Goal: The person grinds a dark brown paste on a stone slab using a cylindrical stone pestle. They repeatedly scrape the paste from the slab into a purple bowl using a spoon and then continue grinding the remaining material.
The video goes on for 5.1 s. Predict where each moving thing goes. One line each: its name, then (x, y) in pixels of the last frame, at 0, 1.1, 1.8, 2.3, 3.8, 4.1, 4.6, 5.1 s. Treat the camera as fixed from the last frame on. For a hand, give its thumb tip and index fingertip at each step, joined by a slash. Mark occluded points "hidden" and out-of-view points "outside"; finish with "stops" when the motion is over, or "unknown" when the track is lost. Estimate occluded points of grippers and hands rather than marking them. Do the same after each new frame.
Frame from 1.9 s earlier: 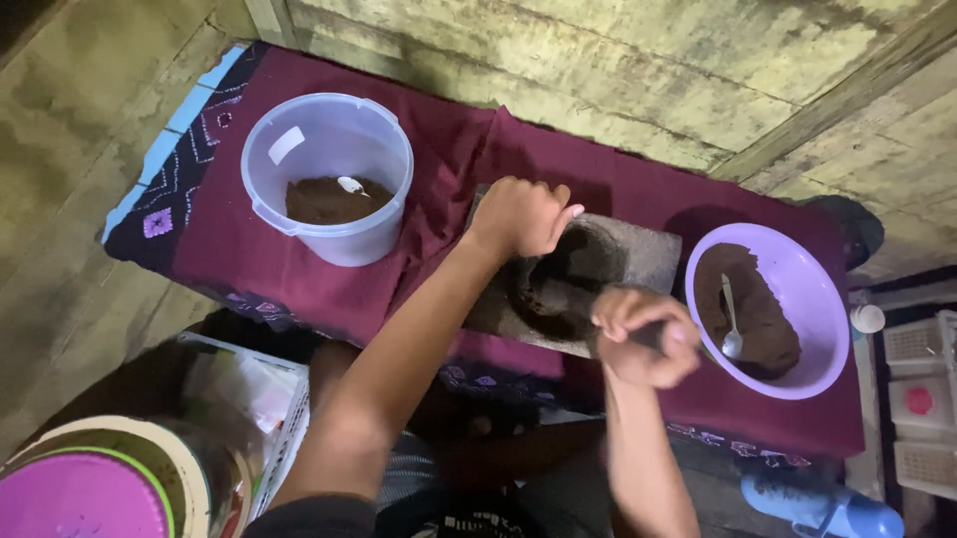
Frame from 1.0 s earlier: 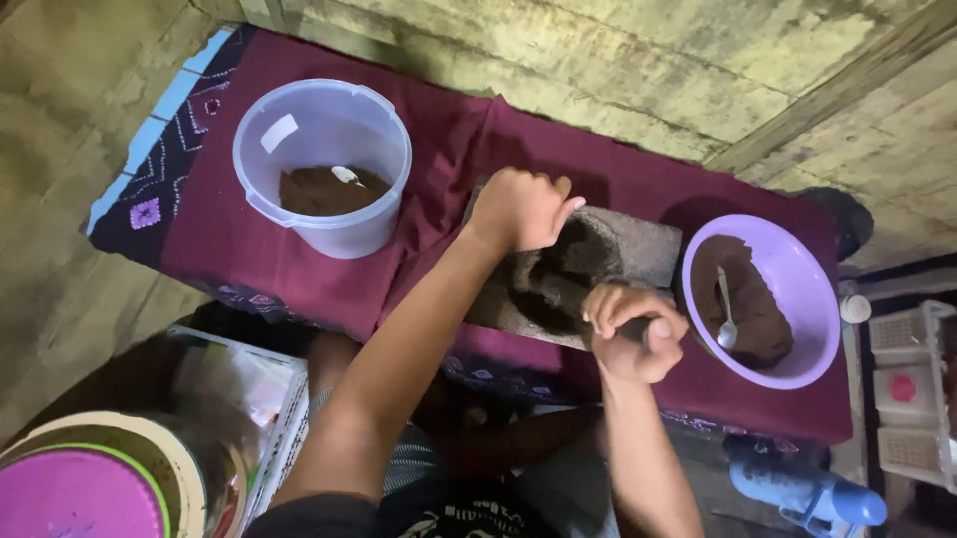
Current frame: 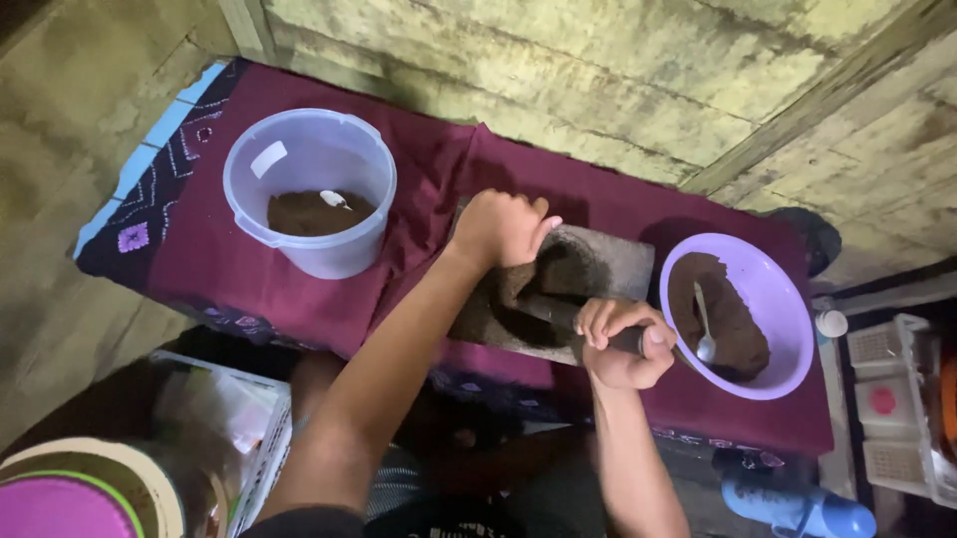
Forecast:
dark cylindrical pestle: (583, 321) (606, 310) (621, 340) (625, 348) (603, 300) (581, 283) (574, 275) (584, 272)
right hand: (654, 338)/(607, 340) (708, 346)/(651, 335) (765, 412)/(679, 383) (780, 418)/(680, 386) (728, 313)/(663, 313) (662, 260)/(610, 281) (643, 234)/(600, 262) (677, 229)/(622, 254)

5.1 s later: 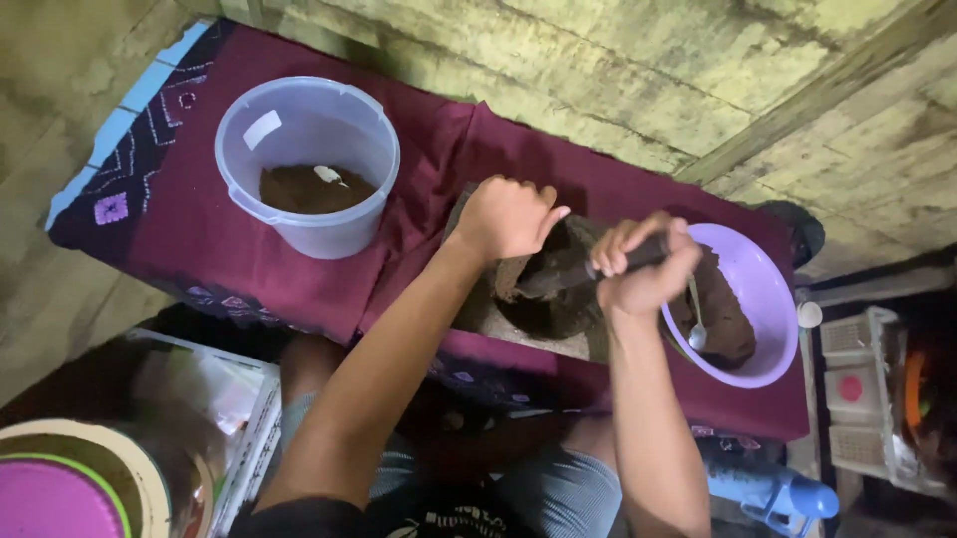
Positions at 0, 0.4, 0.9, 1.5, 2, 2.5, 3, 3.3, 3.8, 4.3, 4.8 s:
dark cylindrical pestle: (592, 267) (588, 273) (587, 278) (598, 267) (607, 270) (594, 278) (594, 280) (612, 271) (616, 246) (609, 236) (613, 233)
right hand: (689, 227)/(632, 250) (678, 242)/(622, 262) (669, 252)/(615, 273) (694, 231)/(648, 252) (712, 233)/(660, 254) (671, 252)/(618, 270) (665, 261)/(618, 277) (718, 262)/(652, 273) (647, 197)/(666, 210) (623, 201)/(655, 199) (620, 202)/(655, 193)

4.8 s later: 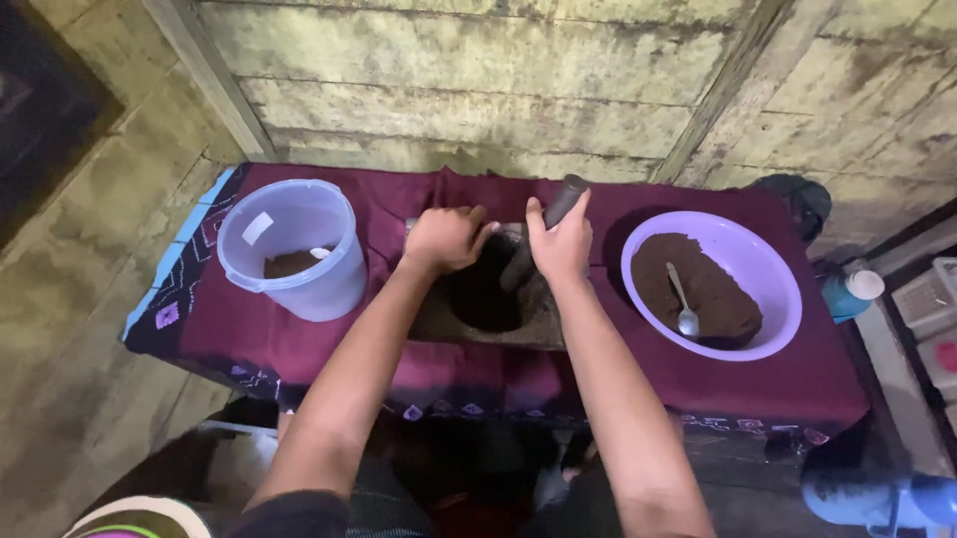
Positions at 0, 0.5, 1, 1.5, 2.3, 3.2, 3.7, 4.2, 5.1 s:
dark cylindrical pestle: (543, 233) (531, 223) (509, 200) (490, 192) (480, 192) stops
metal spoon: (682, 300) (682, 300) (682, 300) (682, 300) (676, 282) (561, 251) (507, 276) (505, 266) (509, 262)
left hand: (495, 230)/(475, 225) (541, 243)/(522, 223) (524, 183)/(517, 194) (502, 162)/(493, 174) (490, 157)/(487, 172) (489, 160)/(487, 174) (490, 162)/(489, 177) (485, 162)/(491, 184) (487, 164)/(496, 187)
right hand: (537, 204)/(569, 190) (585, 176)/(551, 152) (588, 169)/(564, 147) (553, 177)/(546, 170) (675, 288)/(687, 291) (600, 259)/(572, 246) (530, 272)/(511, 272) (523, 268)/(512, 267) (528, 260)/(514, 262)

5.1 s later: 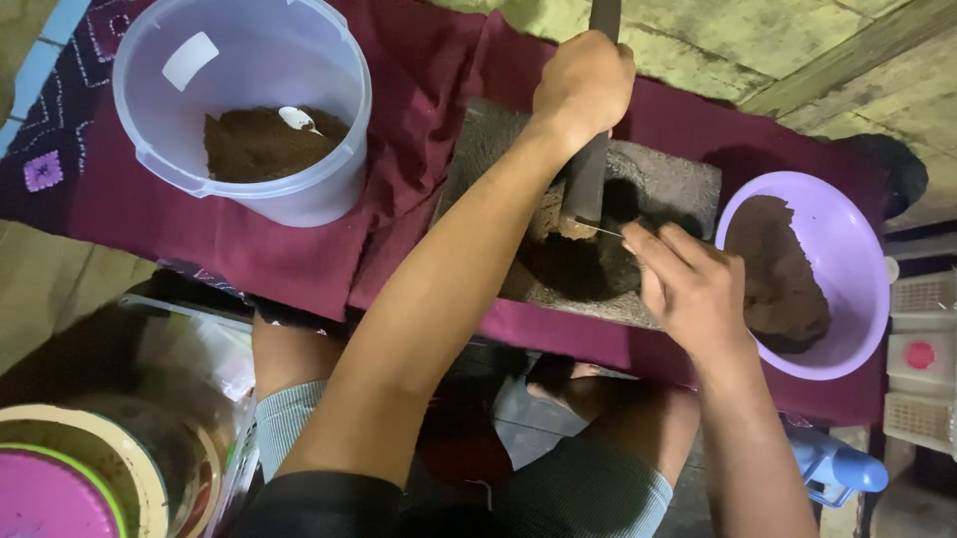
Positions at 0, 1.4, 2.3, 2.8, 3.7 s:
left hand: (620, 50)/(619, 97) (617, 40)/(611, 87) (615, 44)/(611, 83) stops
right hand: (653, 243)/(625, 236) (670, 247)/(629, 230) (670, 256)/(628, 249) (653, 260)/(616, 235) (679, 263)/(634, 250)

